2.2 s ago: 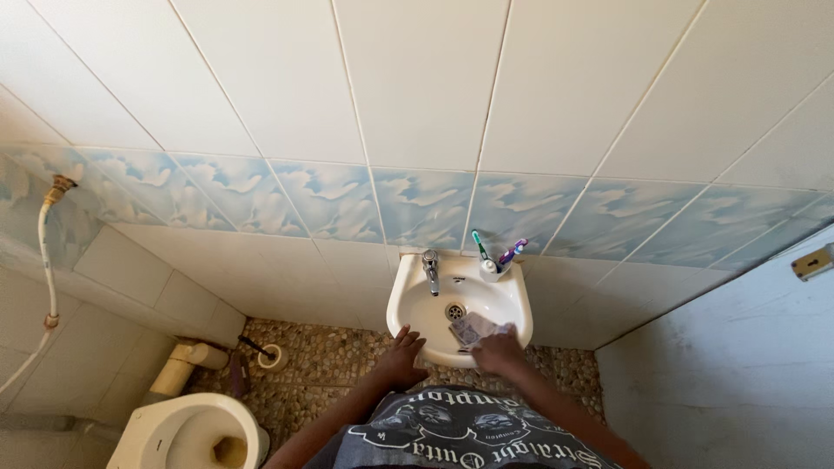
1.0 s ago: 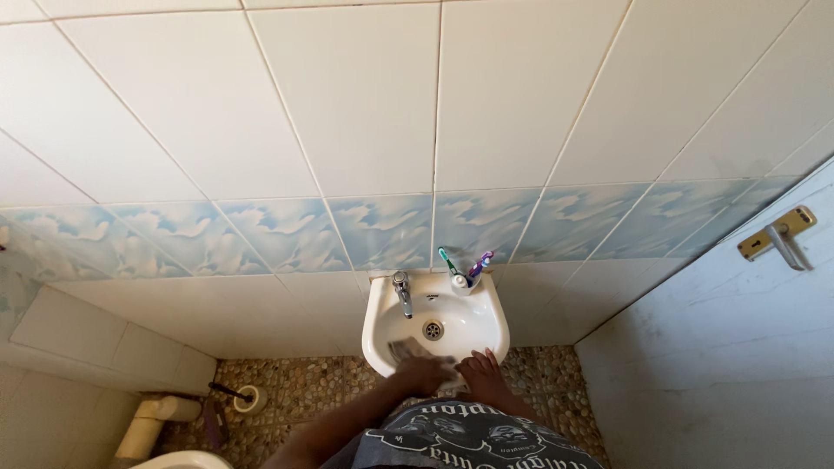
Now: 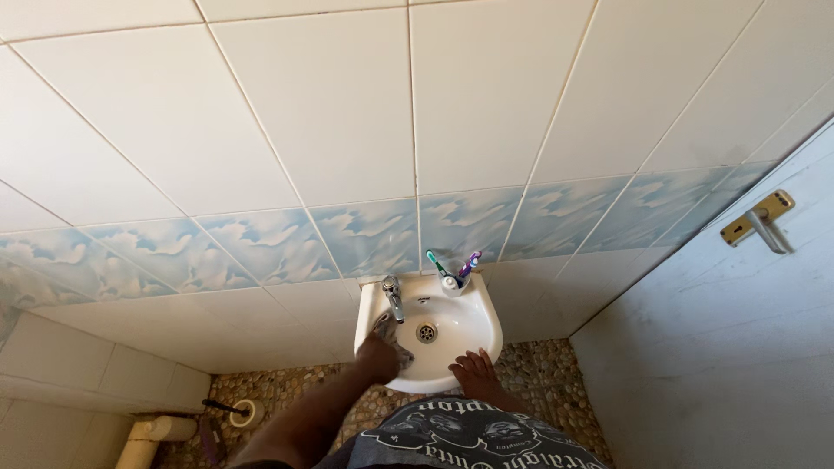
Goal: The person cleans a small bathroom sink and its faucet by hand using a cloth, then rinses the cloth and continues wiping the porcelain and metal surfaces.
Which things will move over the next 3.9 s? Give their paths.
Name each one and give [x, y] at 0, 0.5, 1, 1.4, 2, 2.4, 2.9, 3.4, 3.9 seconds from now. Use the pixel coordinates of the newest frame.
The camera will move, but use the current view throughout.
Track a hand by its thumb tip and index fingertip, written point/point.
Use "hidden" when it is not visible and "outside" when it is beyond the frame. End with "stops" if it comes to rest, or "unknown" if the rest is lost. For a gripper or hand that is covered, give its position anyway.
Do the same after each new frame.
purple and grey patterned cloth: [390, 335] [387, 347] [392, 353] [405, 337] [437, 344] [396, 343] [381, 348] [394, 362] [419, 369]
left hand: [405, 369]/[409, 364] [406, 383]/[412, 374] [411, 380]/[428, 370] [410, 358]/[401, 339] [459, 369]/[454, 363] [413, 368]/[399, 368] [386, 381]/[388, 382] [409, 390]/[402, 394] [446, 395]/[434, 385]
right hand: [445, 376]/[444, 359] [450, 376]/[444, 356] [441, 397]/[444, 358] [433, 379]/[435, 355] [455, 383]/[454, 352] [461, 403]/[461, 357] [453, 400]/[452, 357] stops

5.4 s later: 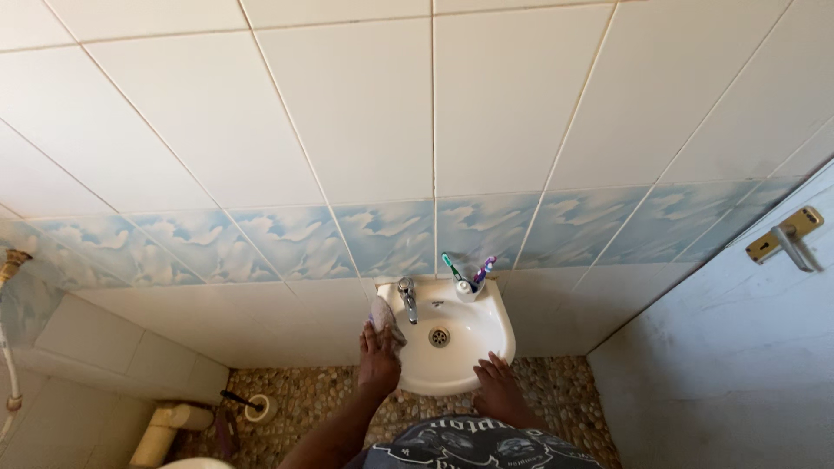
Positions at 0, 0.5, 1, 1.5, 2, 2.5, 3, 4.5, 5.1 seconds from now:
purple and grey patterned cloth: [384, 319] [380, 320] [377, 338] [376, 349] [376, 349] [371, 343] [428, 386] [446, 345] [429, 292]
left hand: [396, 353]/[389, 324] [388, 334]/[389, 319] [390, 347]/[367, 344] [389, 351]/[367, 353] [394, 351]/[369, 351] [389, 346]/[380, 340] [448, 378]/[457, 384] [429, 333]/[445, 340] [408, 309]/[416, 284]
right hand: [475, 397]/[476, 366] [472, 392]/[475, 362] [464, 390]/[468, 362] [467, 379]/[472, 365] [457, 395]/[471, 365] [468, 408]/[474, 368] [458, 410]/[461, 362] [457, 335]/[445, 316] [453, 278]/[452, 264]

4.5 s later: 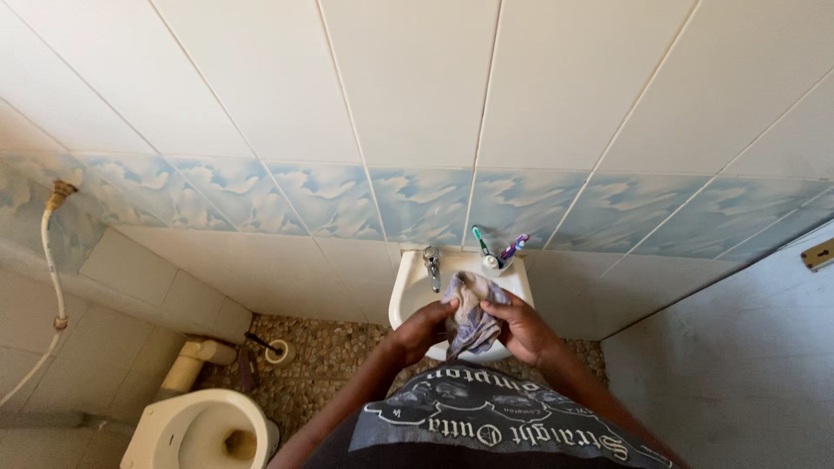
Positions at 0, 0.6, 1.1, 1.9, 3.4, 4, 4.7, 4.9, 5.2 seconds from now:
purple and grey patterned cloth: [472, 313] [463, 257] [463, 257] [465, 266] [463, 299] [468, 306] [473, 343] [455, 342] [499, 321]
left hand: [456, 299]/[469, 308] [441, 271]/[450, 248] [437, 250]/[447, 244] [406, 255]/[406, 246] [439, 252]/[449, 248] [460, 296]/[465, 287] [442, 323]/[437, 322] [432, 331]/[426, 331] [417, 346]/[414, 348]
right hand: [485, 303]/[473, 284] [490, 244]/[489, 232] [492, 237]/[482, 227] [528, 235]/[522, 226] [479, 285]/[465, 276] [485, 293]/[475, 285] [456, 359]/[461, 355] [432, 350]/[433, 346] [471, 336]/[487, 357]

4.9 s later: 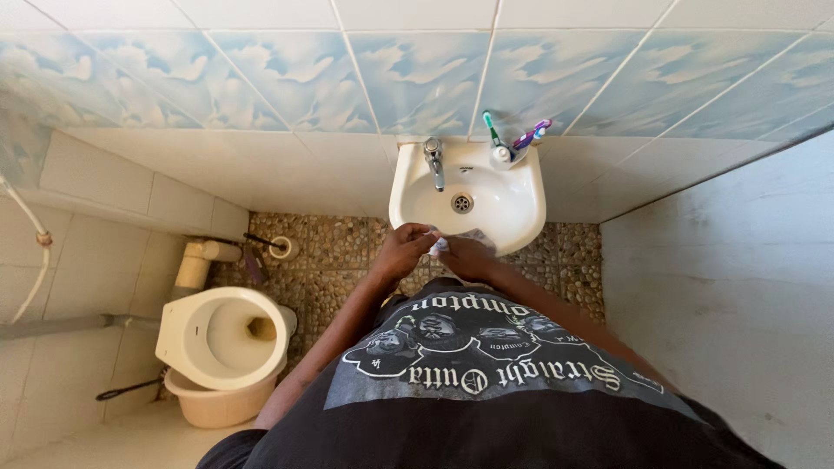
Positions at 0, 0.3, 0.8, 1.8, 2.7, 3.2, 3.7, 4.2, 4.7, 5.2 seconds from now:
purple and grey patterned cloth: [459, 241] [505, 216] [501, 216] [394, 162] [429, 229] [498, 229] [525, 187] [527, 166] [535, 172] [522, 151]
left hand: [436, 233]/[429, 232] [419, 248]/[416, 250] [394, 260]/[392, 263] [350, 266]/[348, 268] [403, 260]/[400, 261] [438, 262]/[430, 265] [480, 275]/[469, 280] [475, 277]/[461, 276] [438, 287]/[428, 287] [435, 274]/[426, 275]
right hand: [435, 251]/[435, 246] [476, 233]/[492, 253] [468, 237]/[476, 236] [379, 189]/[395, 164] [425, 230]/[423, 233] [490, 235]/[494, 235] [521, 199]/[540, 177] [521, 190]/[531, 159] [526, 185]/[546, 164] [515, 155]/[539, 139]

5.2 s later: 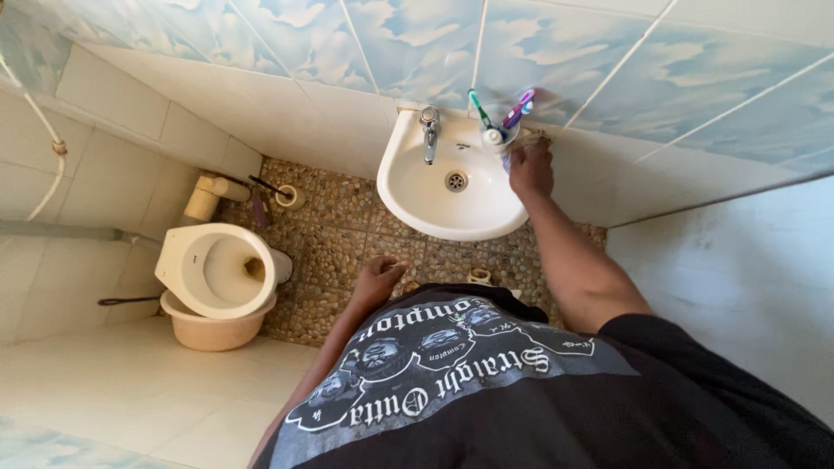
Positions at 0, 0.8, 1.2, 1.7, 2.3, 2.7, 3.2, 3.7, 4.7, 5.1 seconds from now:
purple and grey patterned cloth: [524, 146] [521, 173] [509, 140] [466, 131] [506, 191] [486, 210] [486, 217] [477, 220] stops
clear cup with toothbrushes and toothpaste: [498, 133] [493, 132] [442, 184] [433, 230] [429, 228] [422, 230] [448, 187] [498, 132] stops
left hand: [404, 264]/[398, 263] [517, 139]/[473, 114] [465, 189]/[430, 171] [462, 230]/[425, 215] [453, 229]/[414, 213] [447, 231]/[411, 216] [473, 200]/[436, 174] [518, 149]/[483, 111] [509, 154]/[482, 110] [512, 155]/[478, 109]
right hand: [515, 150]/[545, 136] [508, 187]/[537, 162] [503, 171]/[499, 142] [473, 152]/[452, 133] [495, 208]/[499, 189] [468, 212]/[478, 223] [466, 227]/[470, 223] [461, 238]/[465, 214] stops

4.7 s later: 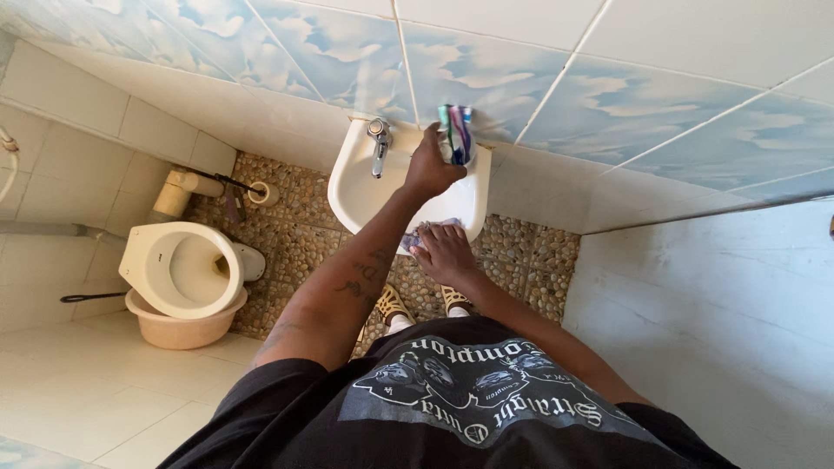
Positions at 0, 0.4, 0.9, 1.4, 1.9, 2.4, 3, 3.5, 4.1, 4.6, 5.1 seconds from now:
purple and grey patterned cloth: [427, 233] [429, 231] [432, 231] [433, 230] [427, 230] [427, 231] [431, 230] [399, 219] [414, 225] [367, 219] [361, 226]
left hand: [460, 171]/[436, 124] [464, 172]/[433, 123] [469, 175]/[430, 132] [470, 170]/[431, 135] [461, 168]/[439, 120] [459, 178]/[424, 127] [443, 239]/[438, 220] [412, 222]/[395, 220] [421, 230]/[417, 227] [387, 238]/[373, 216] [358, 242]/[364, 219]
right hand: [415, 251]/[422, 226] [415, 249]/[422, 226] [415, 249]/[422, 226] [416, 249]/[422, 226] [416, 248]/[423, 225] [417, 248]/[424, 225] [424, 252]/[426, 230] [436, 259]/[446, 227] [443, 264]/[442, 227] stops

